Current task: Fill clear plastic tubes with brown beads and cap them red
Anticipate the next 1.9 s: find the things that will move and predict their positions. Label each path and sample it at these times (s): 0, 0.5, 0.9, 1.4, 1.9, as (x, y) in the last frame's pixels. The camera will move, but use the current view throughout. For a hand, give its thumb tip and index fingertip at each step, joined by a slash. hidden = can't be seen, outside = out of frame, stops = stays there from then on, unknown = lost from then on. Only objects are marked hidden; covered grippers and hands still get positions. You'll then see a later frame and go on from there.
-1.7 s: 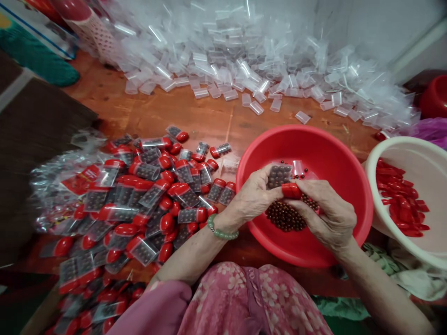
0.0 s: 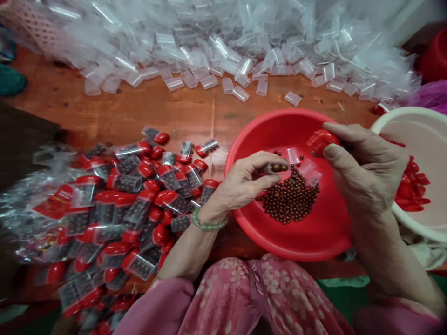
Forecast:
red plastic cap: (322, 142) (303, 154) (282, 163) (282, 161) (272, 158)
left hand: (289, 183)/(295, 172) (289, 184)/(292, 172) (293, 185)/(290, 182) (286, 177)/(283, 179) (284, 170)/(277, 178)
right hand: (319, 148)/(329, 123) (301, 161)/(302, 139) (283, 169)/(279, 151) (285, 171)/(280, 157) (262, 192)/(267, 145)

